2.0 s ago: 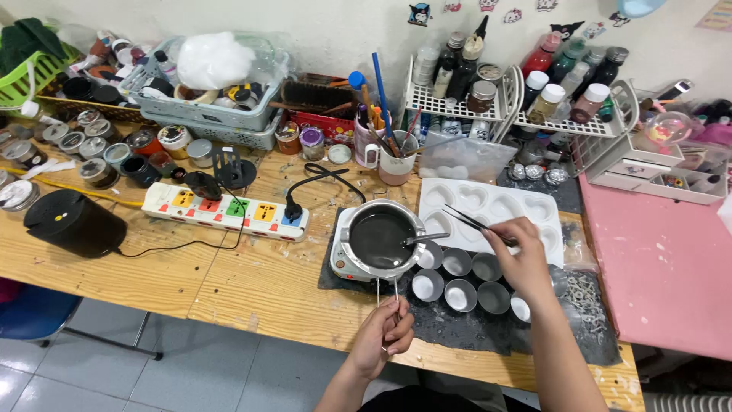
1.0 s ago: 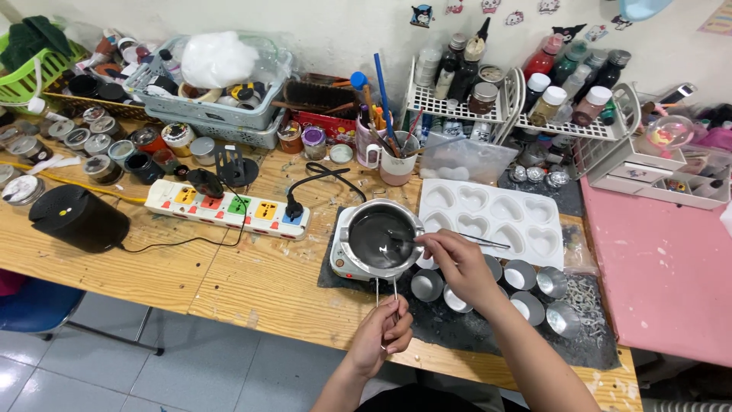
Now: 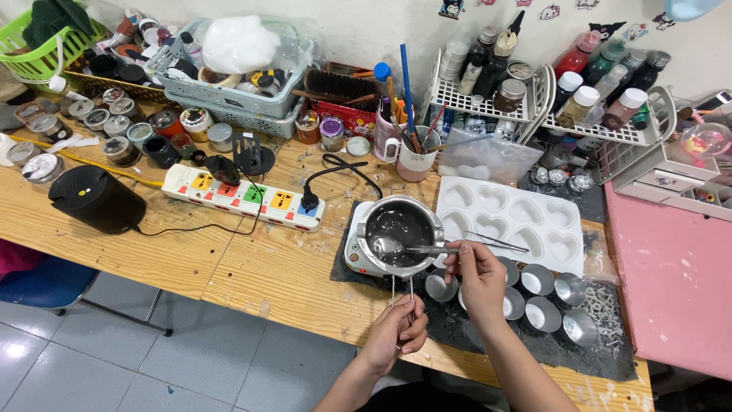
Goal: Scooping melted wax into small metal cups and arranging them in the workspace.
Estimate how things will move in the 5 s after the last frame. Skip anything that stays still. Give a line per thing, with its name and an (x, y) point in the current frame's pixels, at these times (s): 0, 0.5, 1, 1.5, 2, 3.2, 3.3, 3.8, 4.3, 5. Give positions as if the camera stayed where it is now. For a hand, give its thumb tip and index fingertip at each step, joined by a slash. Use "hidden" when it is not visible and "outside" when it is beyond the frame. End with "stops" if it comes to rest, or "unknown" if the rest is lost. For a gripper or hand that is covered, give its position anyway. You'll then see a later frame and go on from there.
metal spoon: (417, 250) (428, 258) (425, 263) (427, 266) (421, 254) (655, 313) (661, 309) (470, 248) (431, 243) (435, 231)
right hand: (464, 247)/(449, 246) (471, 262)/(457, 260) (469, 278)/(458, 275) (467, 284)/(458, 281) (476, 250)/(459, 253) (697, 339)/(681, 338) (698, 338)/(683, 336) (531, 275)/(522, 268) (456, 242)/(444, 238) (453, 247)/(450, 238)

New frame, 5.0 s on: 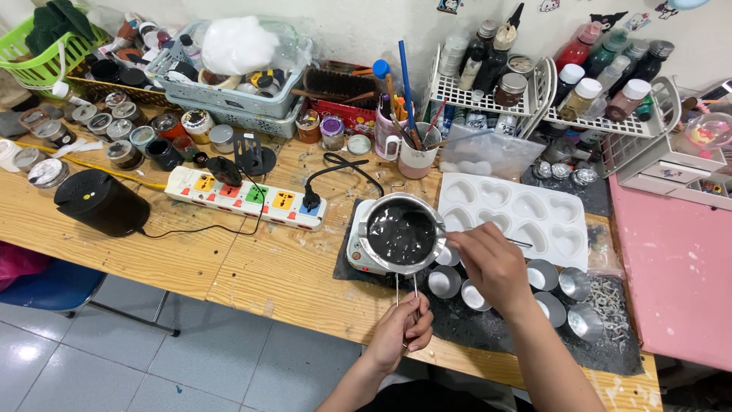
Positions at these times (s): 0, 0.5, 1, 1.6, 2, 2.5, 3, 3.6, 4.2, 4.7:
metal spoon: (435, 228) (429, 247) (439, 220) (417, 238) (431, 218) (433, 246) (440, 218) (419, 238) (434, 236) (418, 243)
right hand: (454, 244)/(450, 235) (466, 240)/(450, 242) (468, 233)/(461, 228) (467, 232)/(450, 234) (458, 233)/(454, 226) (464, 238)/(450, 241) (488, 226)/(475, 223) (469, 230)/(453, 231) (458, 242)/(453, 240) (470, 245)/(458, 241)

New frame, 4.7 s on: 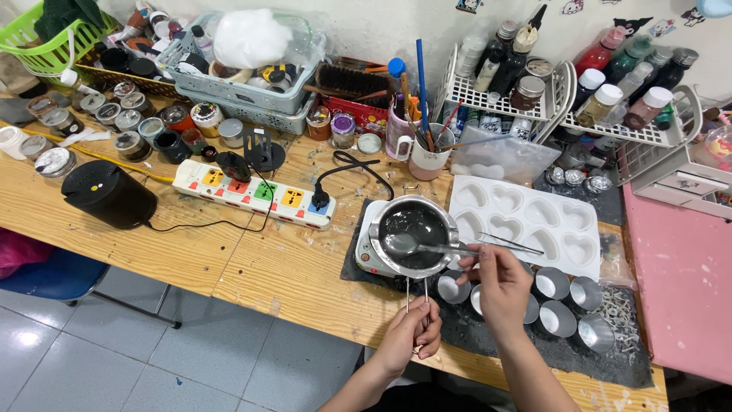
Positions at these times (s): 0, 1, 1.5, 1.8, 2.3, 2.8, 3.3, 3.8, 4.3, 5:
metal spoon: (431, 248) (441, 237) (448, 227) (434, 239) (451, 220) (446, 251) (453, 226) (423, 253) (441, 255) (423, 262)
left hand: (424, 303)/(431, 319) (424, 302)/(431, 319) (425, 303)/(431, 319) (424, 302)/(431, 318) (416, 299)/(427, 317) (415, 296)/(427, 315) (412, 297)/(427, 317) (411, 298)/(427, 316) (410, 299)/(427, 318) (397, 291)/(425, 298)
right hand: (484, 252)/(472, 248) (477, 231)/(466, 231) (476, 233)/(469, 226) (477, 231)/(463, 232) (491, 226)/(484, 222) (481, 245)/(468, 247) (492, 234)/(483, 229) (442, 277)/(438, 263) (461, 285)/(460, 273) (448, 293)/(447, 277)

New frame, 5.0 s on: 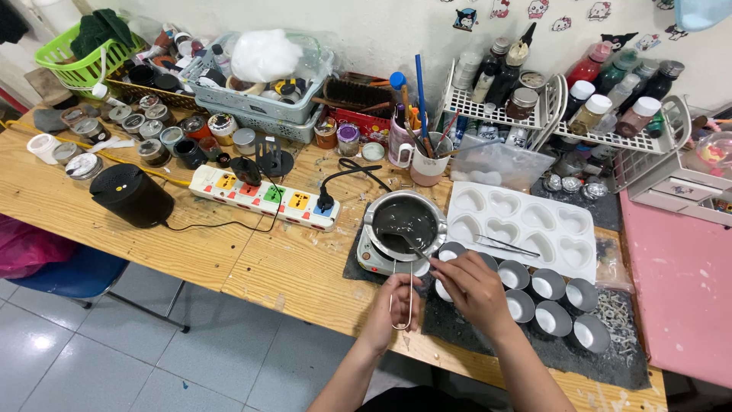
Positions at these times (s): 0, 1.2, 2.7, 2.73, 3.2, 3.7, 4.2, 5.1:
metal tweezers: (508, 246) (508, 246) (508, 246) (508, 246) (507, 254) (628, 282) (666, 316) (670, 324)
metal spoon: (414, 248) (431, 253) stops
left hand: (391, 277)/(417, 285) (402, 309)/(397, 287) (407, 313)/(402, 285) (407, 314)/(402, 285) (407, 311)/(403, 284) (396, 312)/(392, 293) (372, 295)/(393, 292) (410, 300)/(427, 296)
right hand: (435, 274)/(433, 258) (411, 322)/(410, 300) (440, 317)/(439, 304) (457, 306)/(457, 296) (519, 264)/(522, 256) (613, 290)/(619, 285) (663, 327)/(671, 333) (438, 259)/(440, 242)

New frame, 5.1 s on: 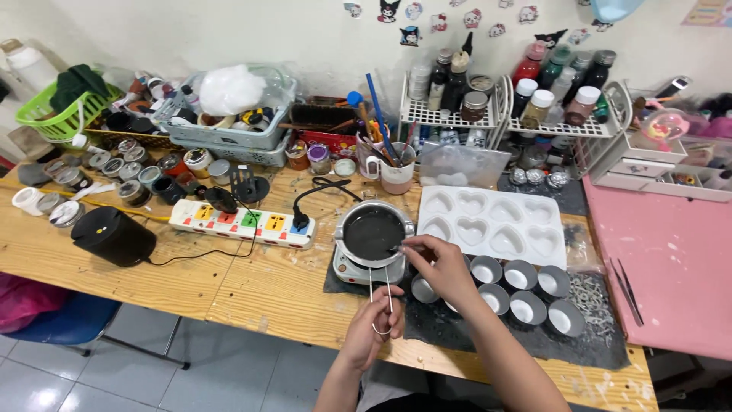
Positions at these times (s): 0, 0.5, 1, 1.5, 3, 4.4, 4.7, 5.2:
metal spoon: (396, 248) (400, 228) (400, 235) (404, 220) (396, 240) (391, 257) stops
right hand: (404, 256)/(405, 240) (414, 236)/(407, 229) (428, 226)/(414, 229) (429, 227)/(420, 221) (408, 244)/(400, 239) (418, 265)/(409, 262) (413, 272)/(405, 266) (410, 276)/(404, 270)

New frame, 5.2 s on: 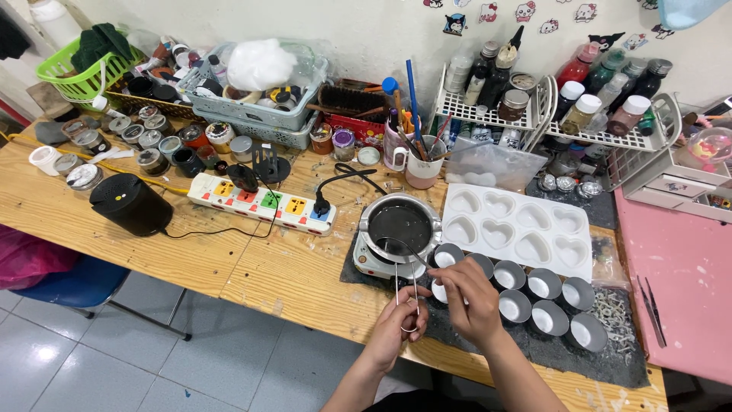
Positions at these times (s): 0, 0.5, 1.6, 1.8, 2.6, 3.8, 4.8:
metal spoon: (417, 259) (427, 246) (668, 309) (625, 283) (430, 242) (428, 229) (428, 244)
right hand: (440, 278)/(434, 272) (481, 240)/(464, 242) (694, 333)/(684, 331) (688, 316)/(670, 312) (441, 249)/(438, 243) (439, 236)/(432, 228) (443, 253)/(439, 249)

